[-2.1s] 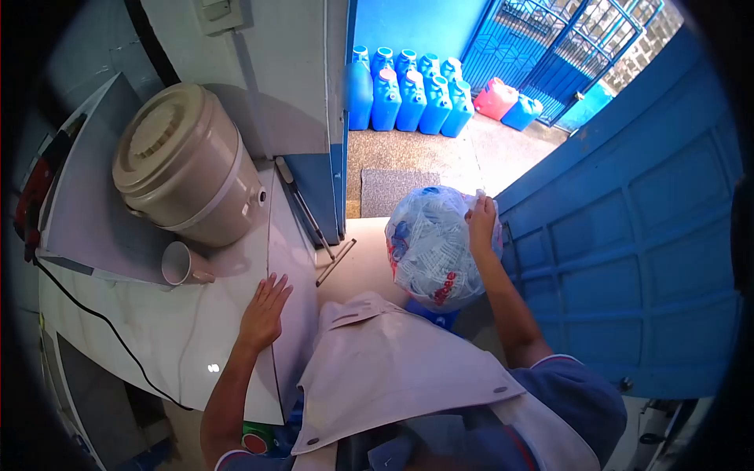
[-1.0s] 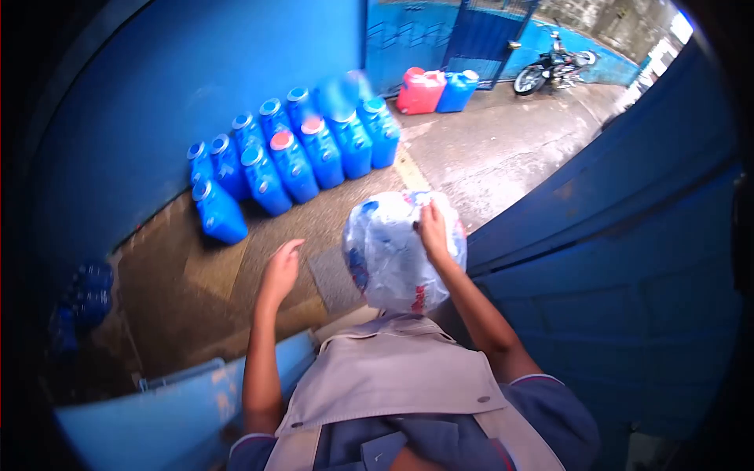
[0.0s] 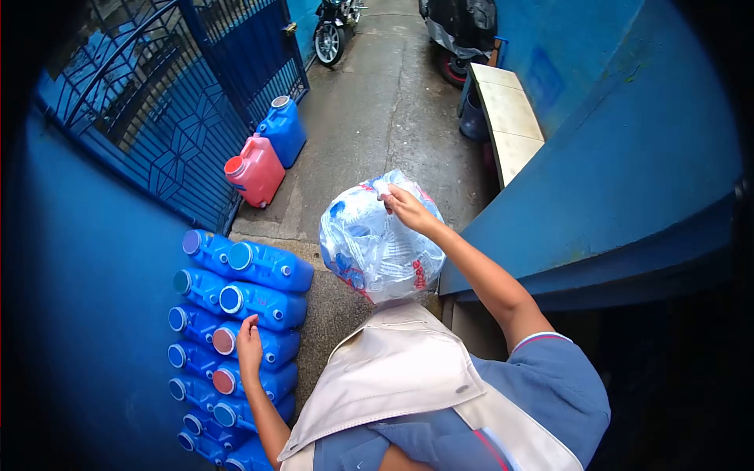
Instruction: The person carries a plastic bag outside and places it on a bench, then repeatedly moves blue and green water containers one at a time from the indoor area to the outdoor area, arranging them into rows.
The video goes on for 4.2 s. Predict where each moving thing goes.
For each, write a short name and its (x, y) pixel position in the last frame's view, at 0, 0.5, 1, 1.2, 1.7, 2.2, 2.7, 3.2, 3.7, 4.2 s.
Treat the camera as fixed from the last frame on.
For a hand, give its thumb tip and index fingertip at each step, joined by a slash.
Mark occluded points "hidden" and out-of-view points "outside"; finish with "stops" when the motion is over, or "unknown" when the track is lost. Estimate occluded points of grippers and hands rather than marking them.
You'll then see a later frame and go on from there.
filled translucent plastic bag: (379, 239) (451, 105) (540, 103) (550, 106) hidden hidden hidden hidden hidden hidden
blue water container with blue cap: (544, 351) (544, 351) (544, 351) (544, 351) (544, 351) (544, 351) (588, 379) (589, 380) (577, 386) (540, 381)
left hand: (255, 327)/(257, 316) (296, 198)/(299, 194) (389, 107)/(396, 108) (460, 133)/(470, 136) (558, 331)/(561, 341) (595, 386)/(594, 389) (590, 377)/(589, 381) (590, 374)/(588, 376) (574, 380)/(574, 379) (537, 381)/(535, 375)
right hand: (384, 197)/(381, 202) (479, 100)/(475, 103) (520, 101)/(533, 103) (466, 162)/(471, 158) (500, 372)/(497, 370) (480, 443)/(481, 442) (580, 390)/(580, 388) (588, 357)/(594, 357) (554, 402)/(564, 393) (501, 439)/(504, 437)

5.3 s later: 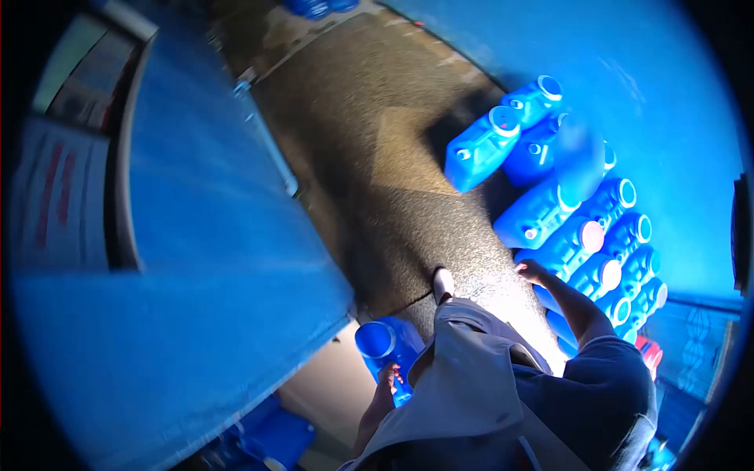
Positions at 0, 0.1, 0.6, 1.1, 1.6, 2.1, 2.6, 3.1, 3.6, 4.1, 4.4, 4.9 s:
blue water container with blue cap: (390, 356) (396, 329) (405, 210) (410, 222) (375, 215) (402, 137) (478, 83) (499, 81) stops
left hand: (400, 363)/(400, 367) (405, 330)/(406, 335) (427, 210)/(420, 210) (422, 211)/(416, 212) (387, 197)/(386, 200) (426, 109)/(425, 111) (493, 57)/(489, 55) (443, 77)/(442, 64) (342, 159)/(334, 157) (396, 413)/(391, 411) outside/(420, 468) outside
right hand: (520, 274)/(518, 270) (547, 269)/(546, 266) (547, 314)/(547, 311) (537, 325)/(537, 326) (528, 195)/(526, 194) (536, 186)/(535, 188) (527, 168)/(526, 172) (518, 127)/(519, 131) (475, 130)/(472, 129) (411, 327)/(406, 325) (409, 419)/(405, 417) outside

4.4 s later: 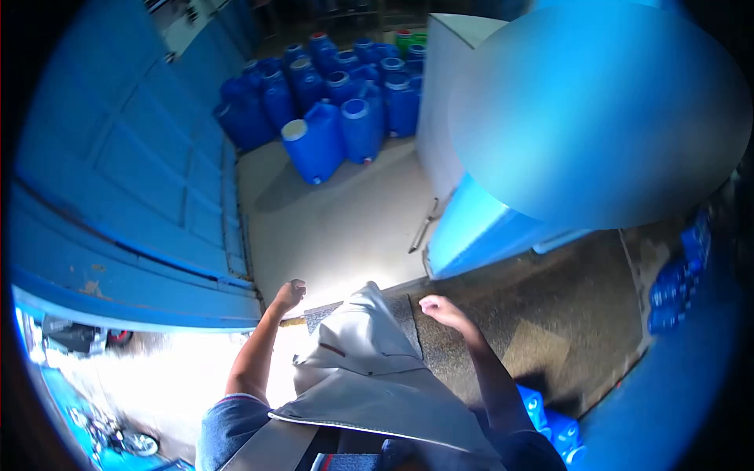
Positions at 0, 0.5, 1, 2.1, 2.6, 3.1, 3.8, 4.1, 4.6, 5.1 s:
blue water container with white cap: (312, 144) (312, 144) (312, 128) (326, 136) (330, 149) (373, 215) (382, 231) (380, 230) (372, 224) (393, 256)
left hand: (305, 289)/(306, 286) (250, 185)/(254, 182) (284, 80)/(291, 77) (317, 96)/(319, 96) (322, 124)/(324, 124) (366, 206)/(362, 203) (382, 223)/(378, 219) (383, 224)/(380, 221) (375, 228)/(373, 227) (399, 264)/(397, 263)
right hand: (424, 310)/(421, 304) (314, 178)/(314, 177) (354, 129)/(357, 130) (267, 157)/(269, 163) (250, 195)/(252, 200) (259, 244)/(262, 248) (337, 317)/(340, 320) (357, 357)/(358, 357) (474, 331)/(477, 328) (455, 386)/(455, 384)

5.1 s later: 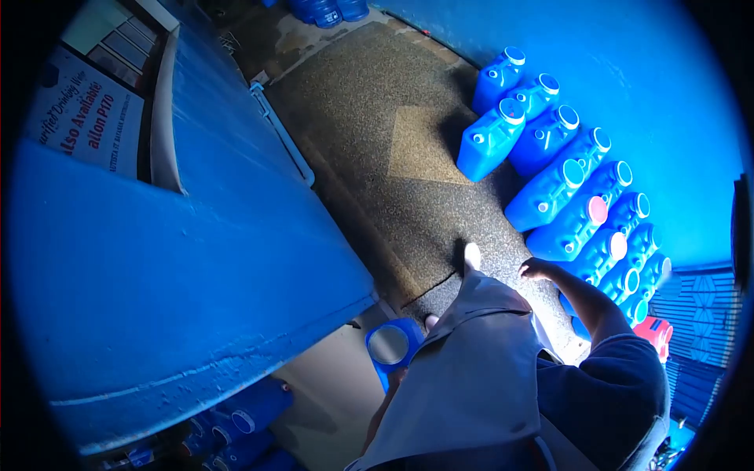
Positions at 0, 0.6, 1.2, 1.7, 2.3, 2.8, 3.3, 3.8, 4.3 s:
blue water container with white cap: (395, 350) (414, 257) (439, 131) (457, 105) (465, 106) stops
left hand: (409, 373)/(409, 375) (426, 241)/(428, 242) (458, 107)/(456, 110) (473, 77)/(470, 78) (462, 85)/(452, 74) (402, 251)/(393, 245) outside outside outside
right hand: (523, 276)/(520, 275) (543, 172)/(541, 173) (541, 145)/(540, 147) (502, 90)/(515, 79) (505, 91)/(516, 87) (458, 177)/(459, 176) (435, 373)/(432, 366) (335, 434)/(339, 430) (263, 435)/(264, 429)

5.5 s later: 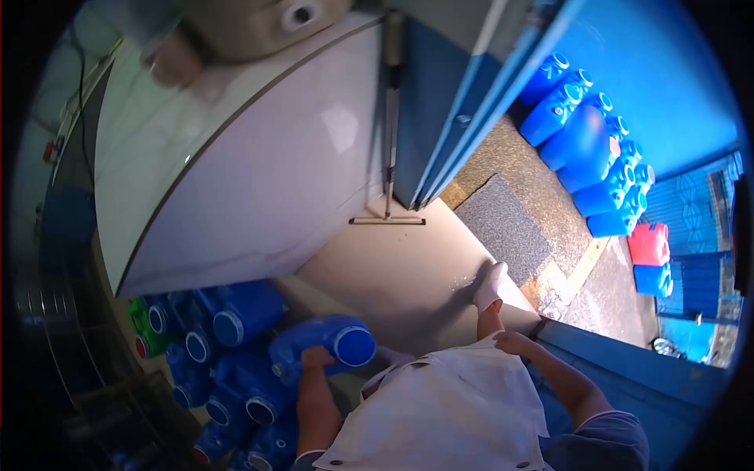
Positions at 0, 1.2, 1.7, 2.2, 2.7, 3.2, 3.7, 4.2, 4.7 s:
blue water container with blue cap: (320, 347) (450, 270) (456, 269) (494, 234) (480, 141) (444, 63) (439, 23) (466, 14) (482, 13)
left hand: (334, 360)/(327, 356) (479, 263)/(476, 269) (498, 263)/(493, 265) (533, 210)/(536, 215) (502, 110)/(504, 112) (456, 40)/(455, 41) (450, 3)/(449, 5) outside (488, 3)/outside
right hand: (497, 344)/(497, 342) (600, 225)/(595, 222) (591, 163)/(587, 162) (565, 117)/(562, 119) (536, 55)/(536, 58) (510, 50)/(521, 54) (511, 51)/(520, 53) (510, 42)/(520, 45) (510, 40)/(522, 45)

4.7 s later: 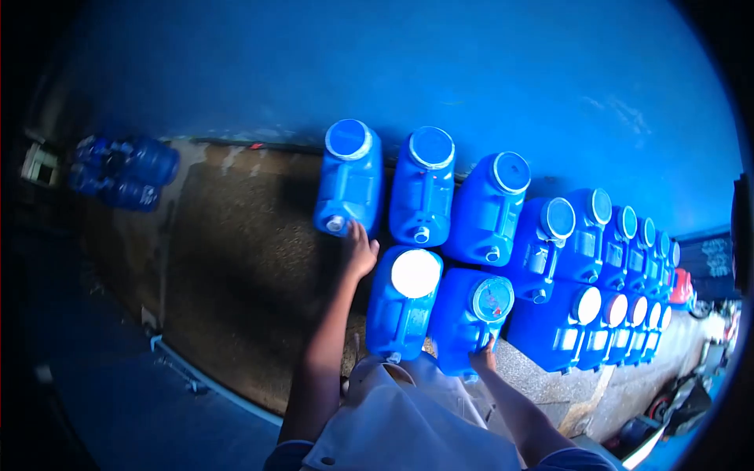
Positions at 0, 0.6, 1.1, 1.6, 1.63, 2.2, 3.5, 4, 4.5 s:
left hand: (376, 243)/(358, 221) outside outside outside outside unknown
right hand: (472, 352)/(496, 333) (485, 418)/(484, 414) outside outside outside unknown

